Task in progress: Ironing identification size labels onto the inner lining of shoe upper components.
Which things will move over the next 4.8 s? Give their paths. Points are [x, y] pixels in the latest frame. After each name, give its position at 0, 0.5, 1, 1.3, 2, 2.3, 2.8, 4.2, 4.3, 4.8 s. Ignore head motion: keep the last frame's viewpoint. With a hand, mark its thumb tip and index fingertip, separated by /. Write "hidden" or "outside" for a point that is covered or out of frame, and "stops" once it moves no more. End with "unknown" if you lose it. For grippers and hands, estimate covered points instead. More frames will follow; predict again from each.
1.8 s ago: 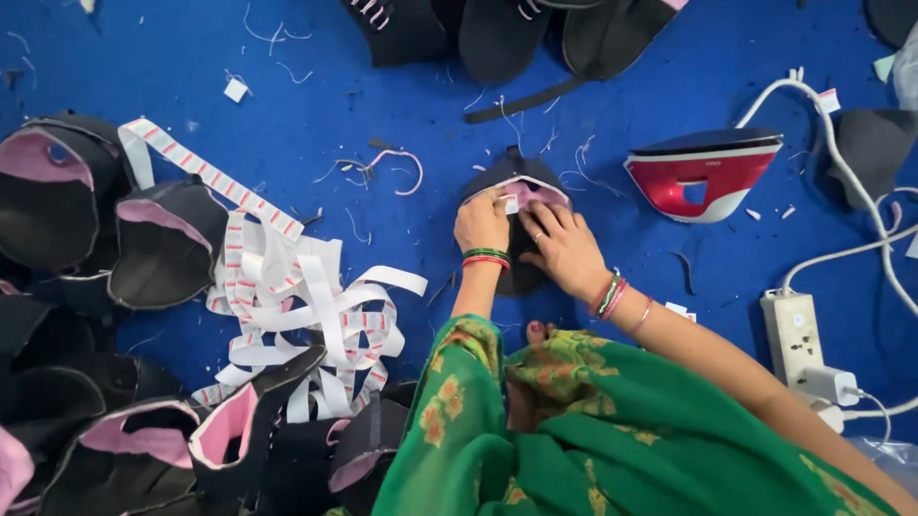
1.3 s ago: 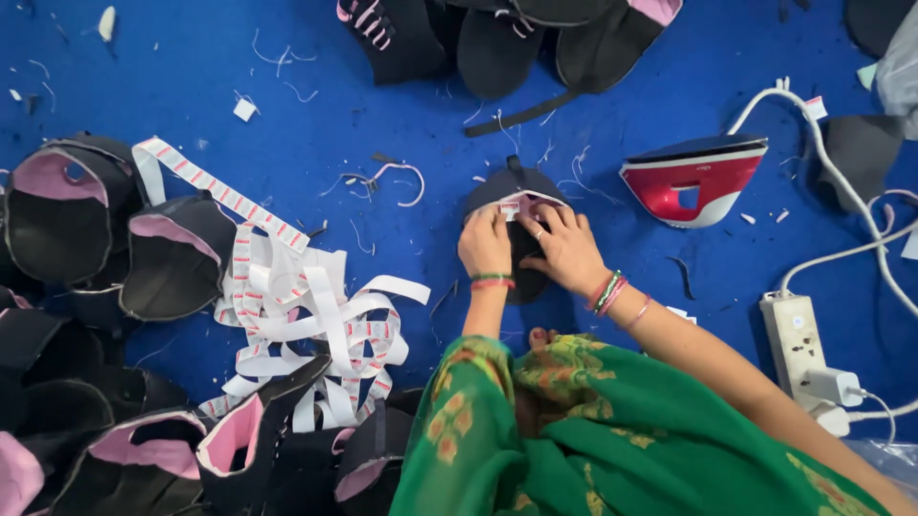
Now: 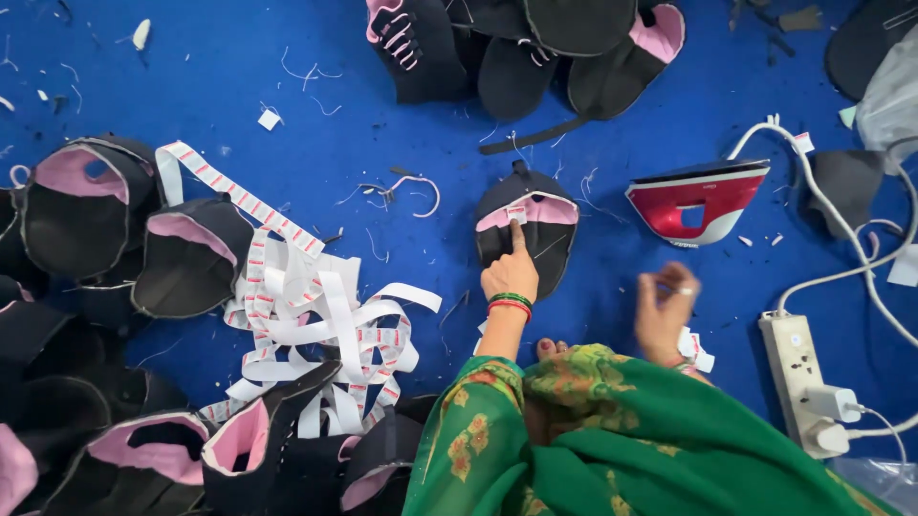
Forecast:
red and white electric iron: [697, 204] [644, 234] [576, 227] [580, 234] [562, 251] [577, 262] [562, 239] [559, 246] [561, 248] [567, 253]
left hand: [518, 259]/[510, 218] [518, 261]/[509, 217] [522, 258]/[512, 217] [521, 259]/[513, 218] [517, 266]/[491, 216] [517, 263]/[486, 214] [518, 264]/[487, 218] [516, 266]/[483, 216] [513, 266]/[482, 217] [507, 264]/[501, 222]
right hand: [645, 275]/[673, 261] [643, 243]/[668, 213] [533, 231]/[538, 202] [544, 236]/[550, 211] [540, 248]/[543, 213] [546, 265]/[544, 234] [530, 229]/[535, 200] [530, 239]/[536, 212] [533, 239]/[541, 211] [537, 238]/[545, 214]

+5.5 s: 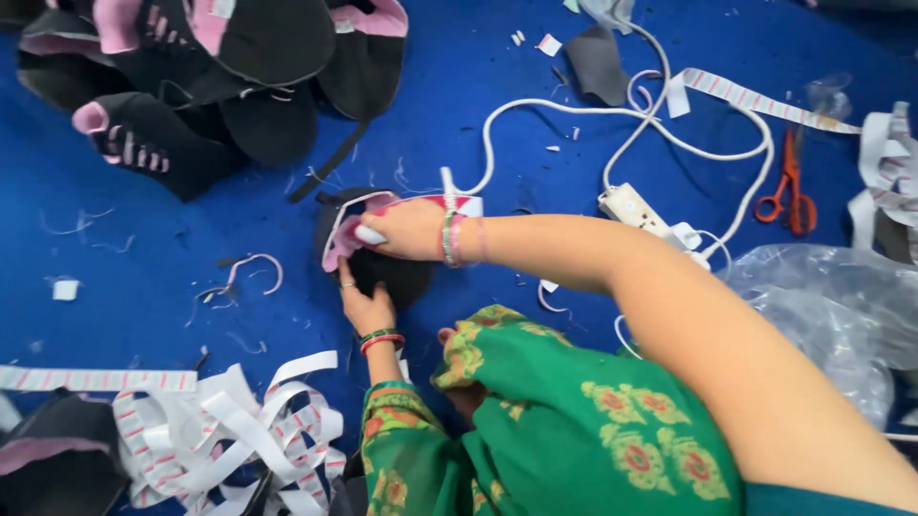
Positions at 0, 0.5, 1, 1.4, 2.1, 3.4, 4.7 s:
red and white electric iron: [409, 225] [512, 207] [477, 154] [476, 166] [493, 150] stops
black shoe upper with pink lining: [373, 247] [281, 197] hidden hidden hidden hidden hidden
black shoe upper with pink lining: [60, 456] [60, 456] [60, 456] [37, 515] [398, 275] [375, 269] [382, 264]
small white size label: hidden hidden hidden hidden hidden [376, 309] [378, 248]
left hand: [384, 282]/[342, 254] [245, 242]/[215, 198] [195, 452]/[164, 432] outside [463, 335]/[468, 318] [365, 313]/[364, 302] [393, 278]/[380, 249]
right hand: [373, 249]/[373, 230] [503, 206]/[515, 175] [505, 160]/[495, 156] [493, 193]/[496, 161] [453, 269]/[446, 232] [415, 302]/[380, 260] [428, 292]/[388, 244]

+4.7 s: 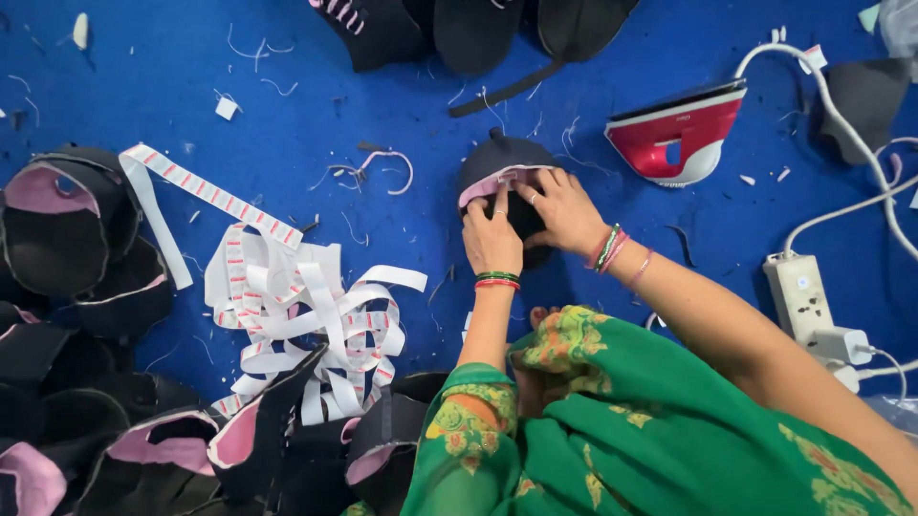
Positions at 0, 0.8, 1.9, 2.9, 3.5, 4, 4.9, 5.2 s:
red and white electric iron: [677, 136] [677, 136] [583, 198] [570, 216] [561, 206] [571, 216] [555, 227] [563, 221]
black shoe upper with pink lining: [508, 198] [517, 197] [521, 197] stops
left hand: [504, 216]/[506, 183] [516, 225]/[503, 178] [518, 222]/[505, 181] [504, 230]/[485, 190] stops
right hand: [529, 245]/[516, 182] [659, 187]/[720, 163] [535, 212]/[541, 182] [535, 212]/[544, 182] [527, 189]/[537, 155] [536, 204]/[545, 177] [535, 222]/[548, 190] [536, 206]/[546, 177]

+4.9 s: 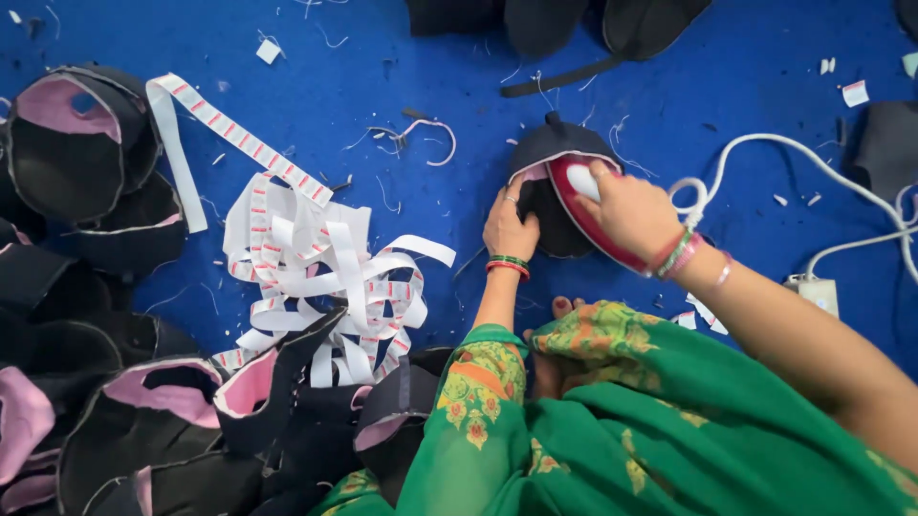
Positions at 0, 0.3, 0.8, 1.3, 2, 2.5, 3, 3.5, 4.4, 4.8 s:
red and white electric iron: [602, 208] [611, 204] [610, 205] [731, 282] [694, 152] [723, 137] [754, 139] stops
black shoe upper with pink lining: [559, 188] [561, 186] [560, 191] [540, 230] hidden hidden hidden hidden hidden hidden
black shoe upper with pink lining: [262, 393] [262, 393] [262, 393] [262, 393] [262, 393] [461, 202] [551, 206] [538, 207] [578, 234] [544, 224]
small white size label: hidden hidden hidden hidden hidden hidden hidden hidden [586, 278] [559, 242]
left hand: [529, 211]/[518, 169] [526, 210]/[519, 169] [526, 215]/[517, 170] [512, 189]/[512, 176] [361, 334]/[332, 294] [471, 260]/[490, 242] [492, 258]/[491, 237] [514, 257]/[512, 231] [568, 281]/[570, 266] [542, 239]/[545, 230]
right hand: [578, 203]/[595, 172] [581, 187]/[594, 159] [574, 190]/[592, 159] [690, 250]/[691, 219] [669, 143]/[670, 127] [705, 182]/[737, 156] [617, 251]/[617, 243] [790, 295]/[797, 288] [611, 292]/[602, 282] [561, 268]/[561, 232]

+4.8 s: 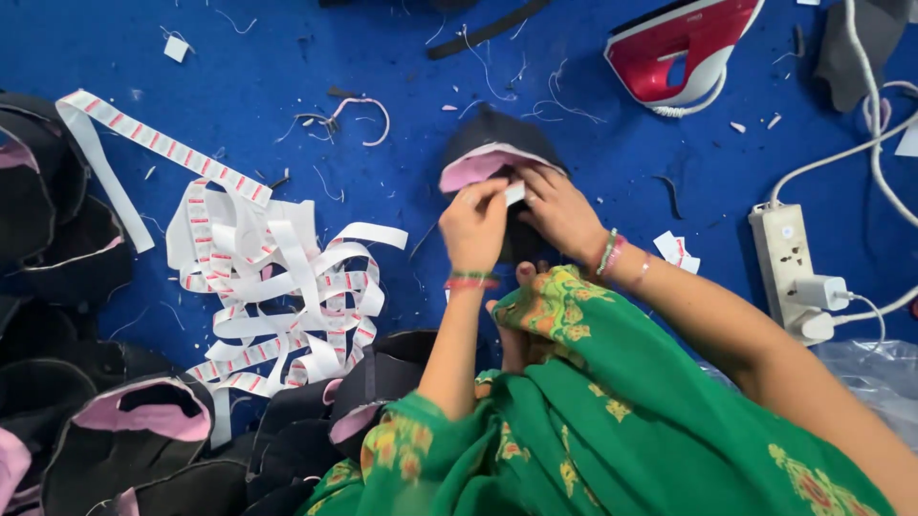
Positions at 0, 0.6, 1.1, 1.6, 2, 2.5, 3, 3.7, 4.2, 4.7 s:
red and white electric iron: [680, 54] [680, 54] [680, 54] [680, 54] [680, 54] [689, 44] [541, 186] [542, 184] [532, 183] [541, 191]
black shoe upper with pink lining: [499, 175] [498, 180] [493, 155] [494, 154] [490, 155] [498, 160] [491, 161] [490, 160] [496, 165] [504, 166]
small white size label: [514, 192] [493, 158] [487, 137] [488, 131] [488, 135] [493, 137] [493, 138] [486, 141] hidden hidden
left hand: [496, 191]/[498, 181] [480, 157]/[480, 152] [479, 146]/[476, 120] [493, 179]/[482, 137] [491, 177]/[483, 140] [495, 178]/[487, 140] [494, 175]/[485, 143] [489, 183]/[479, 155] [486, 189]/[457, 150] [484, 190]/[462, 146]
right hand: [525, 219]/[519, 180] [521, 219]/[509, 157] [516, 193]/[495, 138] [513, 194]/[496, 141] [540, 163]/[541, 144] [689, 81]/[716, 68] [542, 186]/[545, 136] [529, 171]/[534, 130] [519, 180]/[517, 142] [525, 178]/[533, 139]

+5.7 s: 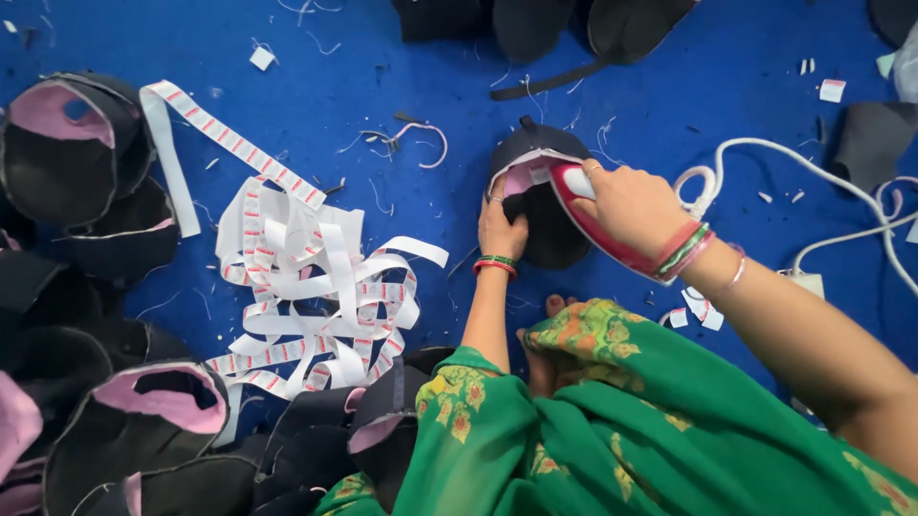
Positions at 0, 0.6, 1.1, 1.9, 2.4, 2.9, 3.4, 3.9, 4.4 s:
red and white electric iron: [610, 215] [590, 205] [590, 200] [593, 210] [639, 113] [650, 152] [702, 143] stops
black shoe upper with pink lining: [138, 421] [138, 421] [138, 421] [138, 421] [138, 421] [102, 413] [520, 177] [528, 169] [553, 189]
left hand: [519, 213]/[503, 169] [517, 212]/[504, 172] [517, 211]/[509, 168] [509, 203]/[508, 161] [467, 49]/[458, 11] [184, 351]/[89, 357] [510, 152]/[469, 143] [439, 251]/[445, 236] [493, 283]/[490, 272]
right hand: [576, 202]/[590, 165] [557, 188]/[571, 165] [559, 180]/[569, 159] [570, 199]/[578, 168] [644, 139]/[645, 124] [670, 167]/[673, 140] [580, 267]/[604, 200] [594, 203]/[597, 193] [584, 231]/[586, 199]

